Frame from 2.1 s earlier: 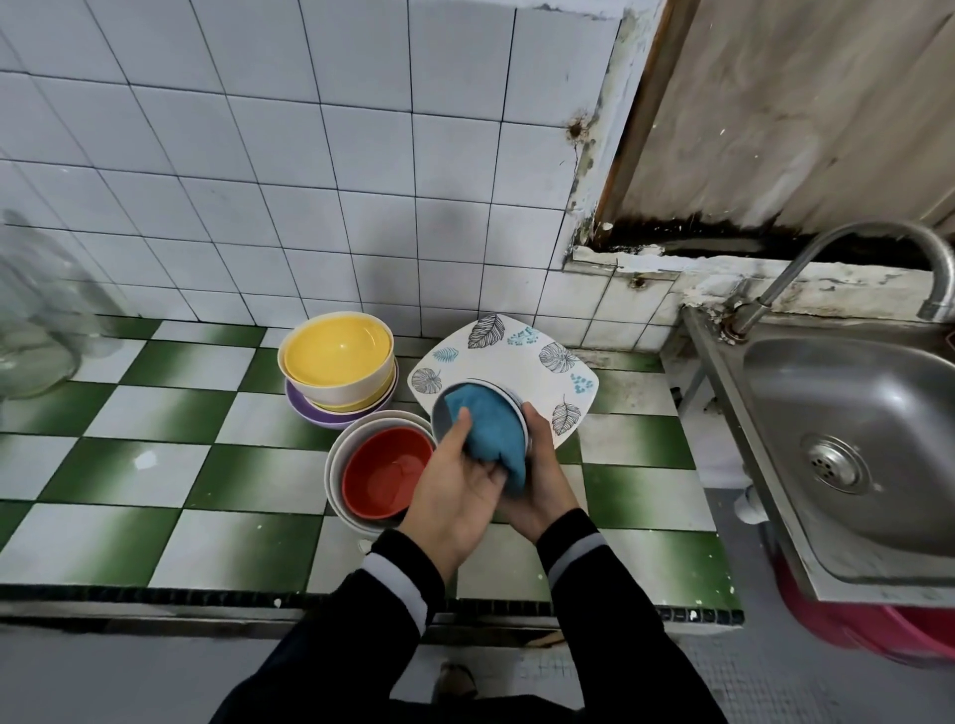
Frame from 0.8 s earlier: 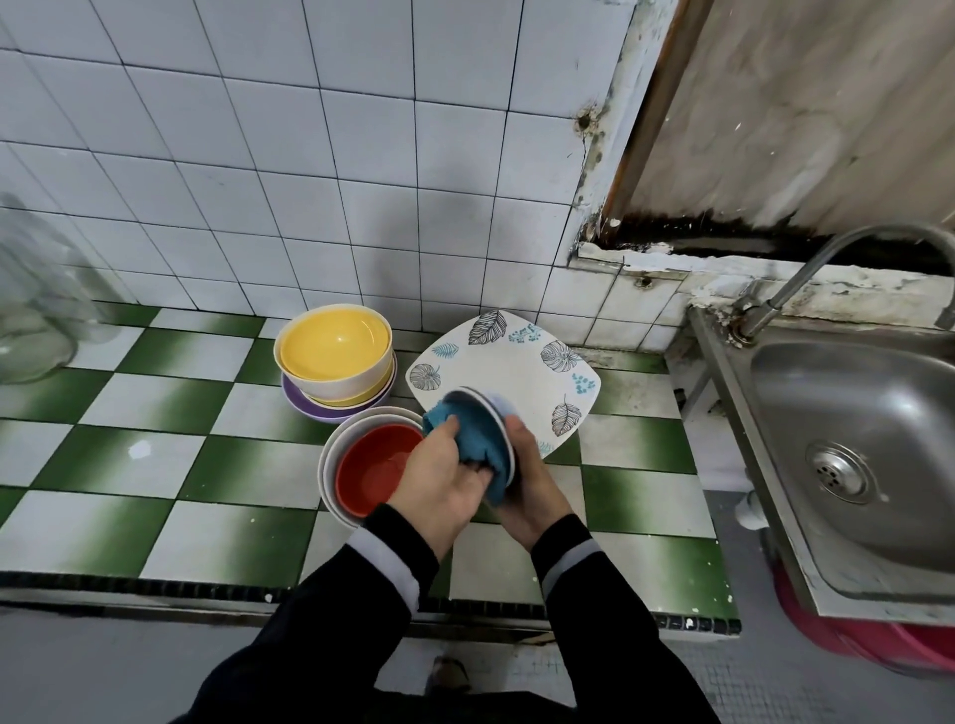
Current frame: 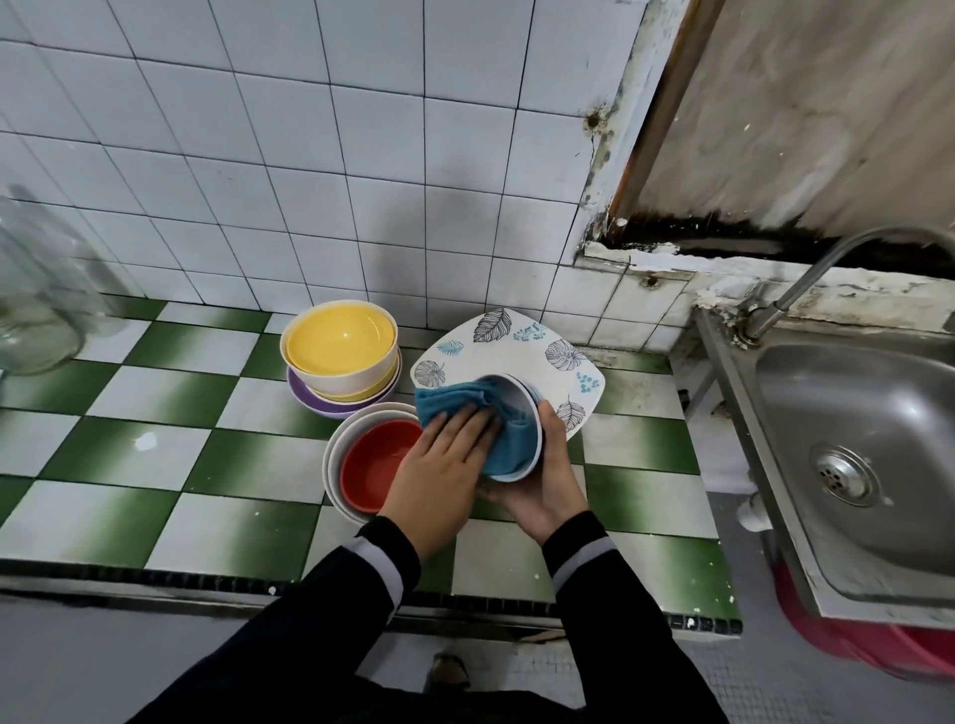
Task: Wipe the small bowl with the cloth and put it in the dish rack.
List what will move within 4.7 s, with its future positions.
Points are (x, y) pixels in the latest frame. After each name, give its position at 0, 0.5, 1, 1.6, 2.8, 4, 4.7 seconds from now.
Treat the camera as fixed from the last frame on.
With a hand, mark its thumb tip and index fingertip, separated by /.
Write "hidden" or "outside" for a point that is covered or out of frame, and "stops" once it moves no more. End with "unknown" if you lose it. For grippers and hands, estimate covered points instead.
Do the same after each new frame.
blue cloth: (486, 417) (499, 427) (472, 403) (508, 460) (504, 467) (482, 401) (448, 376)
left hand: (473, 473)/(487, 427) (487, 413)/(508, 404) (496, 428)/(501, 404) (511, 460)/(529, 454) (534, 498)/(519, 471) (495, 422)/(499, 415) (457, 388)/(470, 380)
right hand: (540, 406)/(485, 406) (536, 405)/(480, 411) (521, 411)/(471, 408) (517, 424)/(483, 429) (530, 414)/(482, 435) (516, 417)/(505, 406) (526, 407)/(515, 406)

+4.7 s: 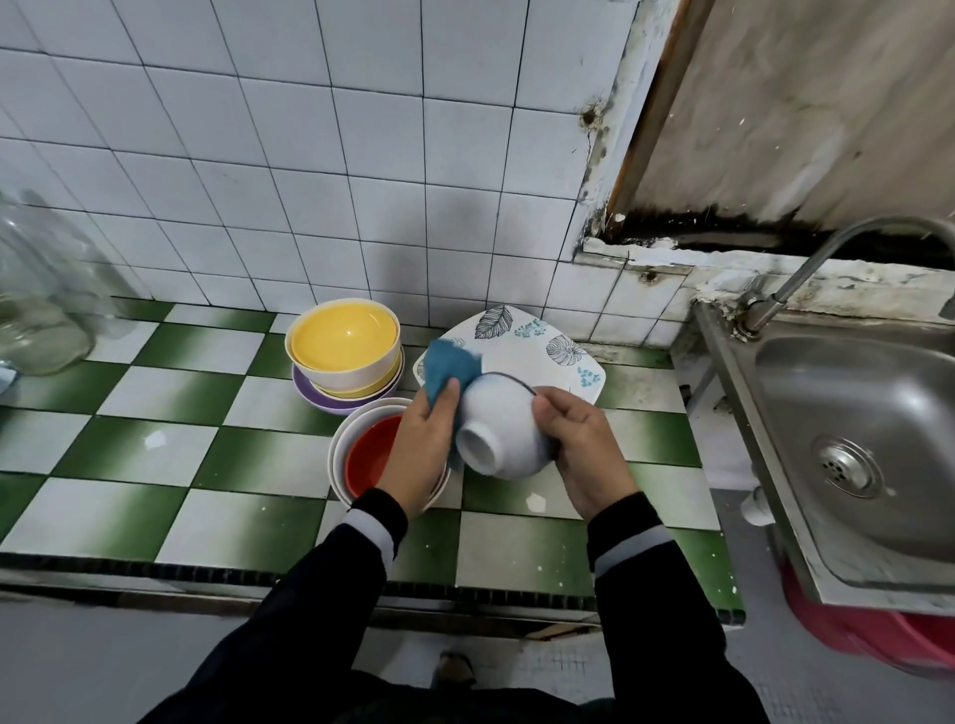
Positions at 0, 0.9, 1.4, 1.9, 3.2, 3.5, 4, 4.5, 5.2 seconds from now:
blue cloth: (449, 367) (483, 370) (490, 374) (438, 403) (438, 375) (445, 381) (495, 419) (514, 426) (475, 410)
small white bowl with blue rim: (501, 425) (510, 403) (508, 421) (509, 408) (500, 429) (506, 438) (501, 429) (522, 431) (507, 435)
left hand: (459, 379)/(471, 371) (492, 406)/(495, 378) (500, 415)/(502, 378) (448, 402)/(458, 387) (464, 397)/(457, 369) (466, 396)/(455, 373) (511, 459)/(511, 425) (511, 395)/(519, 397) (482, 461)/(490, 413)
right hand: (527, 397)/(516, 397) (517, 390)/(521, 392) (504, 397)/(490, 389) (556, 393)/(544, 374) (538, 404)/(480, 445) (543, 398)/(464, 428) (540, 399)/(480, 409) (558, 398)/(496, 402) (533, 405)/(478, 412)

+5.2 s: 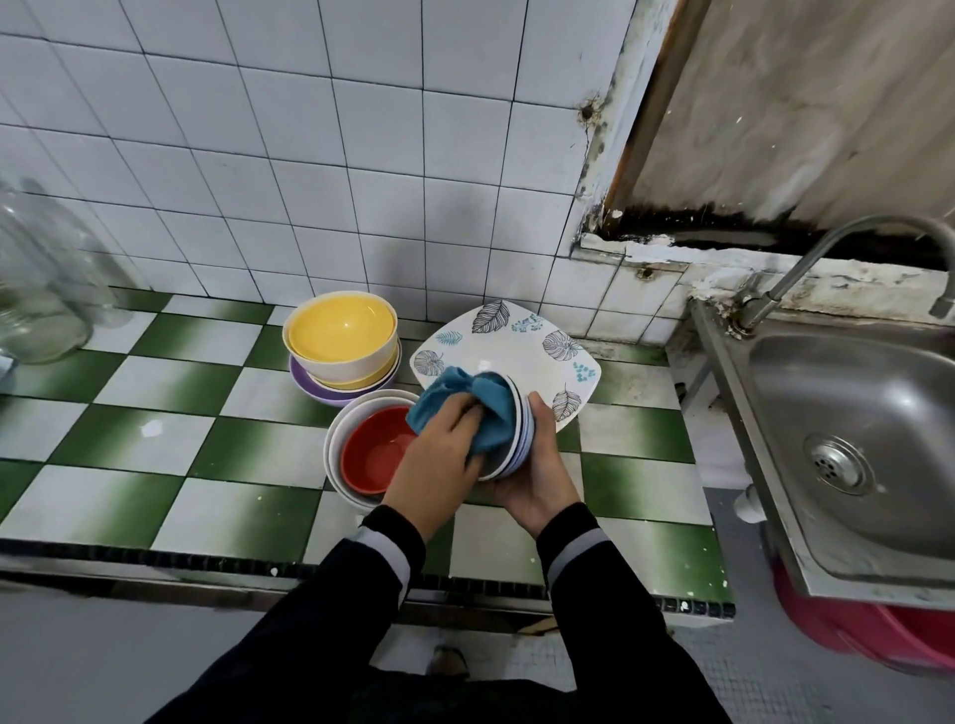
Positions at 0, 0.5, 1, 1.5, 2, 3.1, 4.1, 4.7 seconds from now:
blue cloth: (470, 400) (508, 432) (435, 401) (469, 388) (651, 440) outside outside outside
small white bowl with blue rim: (501, 425) (509, 424) (544, 428) (564, 447) (755, 585) outside outside outside
left hand: (476, 450)/(485, 403) (523, 413)/(524, 423) (419, 377)/(425, 381) (484, 407)/(479, 389) (658, 464)/(651, 457) outside outside outside
right hand: (527, 395)/(473, 402) (540, 391)/(489, 401) (586, 403)/(526, 404) (587, 415)/(561, 417) (753, 546)/(764, 574) outside outside outside

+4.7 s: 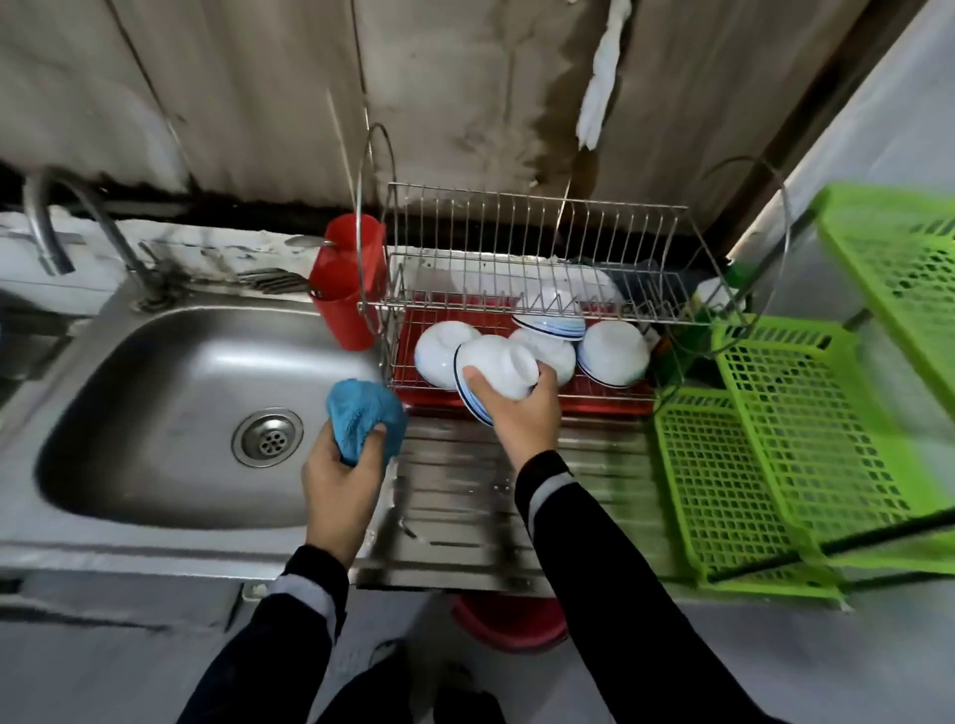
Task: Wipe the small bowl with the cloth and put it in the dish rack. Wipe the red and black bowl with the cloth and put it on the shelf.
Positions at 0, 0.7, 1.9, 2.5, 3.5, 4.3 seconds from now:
blue cloth: (366, 417) (290, 375) (262, 455) outside outside outside
small white bowl with blue rim: (494, 375) (456, 315) (456, 329) (456, 329) hidden hidden
left hand: (377, 424)/(375, 412) (305, 388)/(303, 382) (284, 471)/(278, 472) outside outside outside
right hand: (466, 371)/(516, 358) (413, 300)/(456, 319) (379, 440)/(406, 404) (41, 551)/(101, 496) outside outside

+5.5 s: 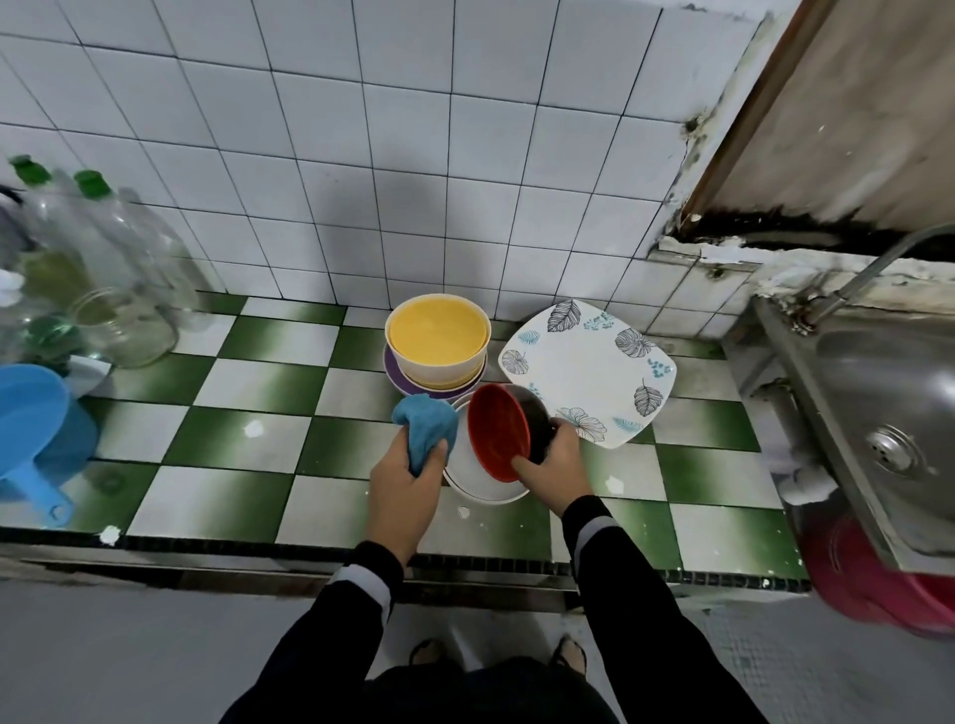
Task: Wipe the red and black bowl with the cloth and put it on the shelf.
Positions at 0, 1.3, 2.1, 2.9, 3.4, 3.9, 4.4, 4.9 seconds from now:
blue cloth: (425, 425) (541, 415) (606, 425) (598, 408) (511, 384) (577, 425) (594, 421) (541, 423)
red and black bowl: (507, 431) (531, 413) (585, 412) (567, 418) (565, 420) (568, 431) (568, 426) (579, 431)
left hand: (441, 441)/(439, 432) (553, 454)/(555, 420) (635, 455)/(624, 454) (610, 409)/(612, 392) (528, 390)/(503, 373) (574, 460)/(572, 429) (595, 399)/(605, 392) (518, 408)/(528, 391)
right hand: (509, 460)/(543, 426) (551, 486)/(542, 425) (654, 392)/(566, 408) (621, 396)/(551, 407) (621, 396)/(553, 407) (620, 406)/(554, 415) (616, 402)/(551, 410) (637, 400)/(568, 403)

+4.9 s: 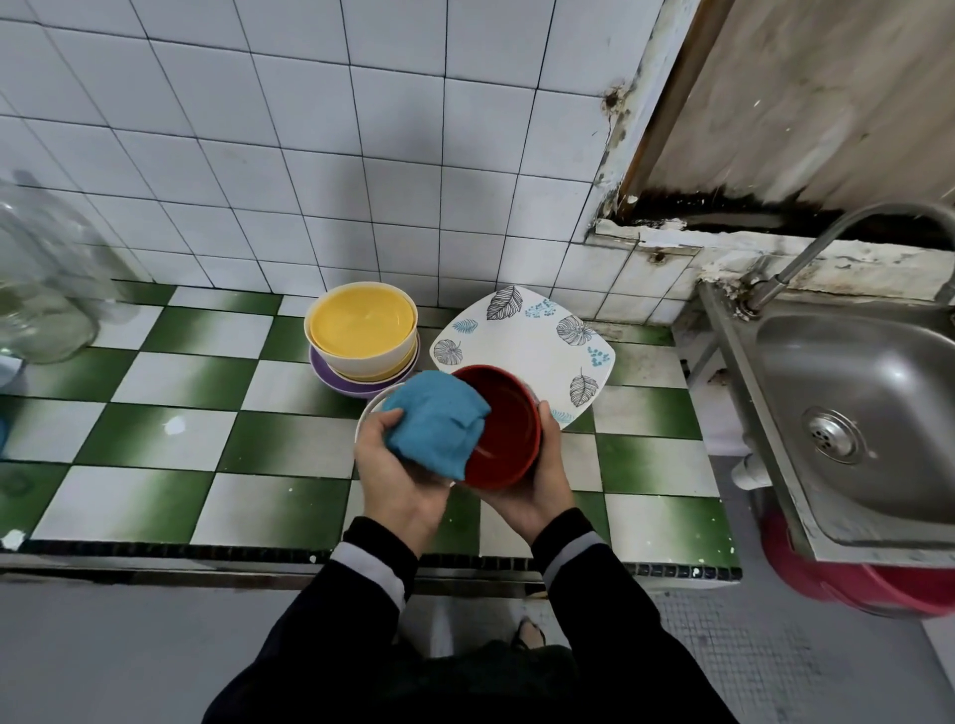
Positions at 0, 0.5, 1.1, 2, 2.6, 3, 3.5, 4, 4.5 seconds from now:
blue cloth: (437, 421) (476, 413) (488, 411) (490, 453) (465, 438) (437, 459) (433, 443) (494, 352) (477, 349)
red and black bowl: (486, 427) (464, 437) (479, 422) (481, 433) (496, 427) (479, 419) (502, 392) (496, 421) (492, 411)
left hand: (409, 406)/(427, 387) (464, 454)/(471, 415) (482, 396)/(501, 391) (486, 481)/(505, 450) (468, 396)/(487, 393) (468, 400)/(484, 391) (418, 405)/(437, 408) (492, 368)/(501, 338) (467, 359)/(484, 339)
right hand: (532, 396)/(472, 399) (513, 419)/(460, 418) (510, 406)/(462, 405) (502, 416)/(488, 419) (491, 435)/(509, 413) (529, 419)/(480, 431) (556, 370)/(528, 360) (503, 394)/(482, 390) (511, 383)/(485, 381)

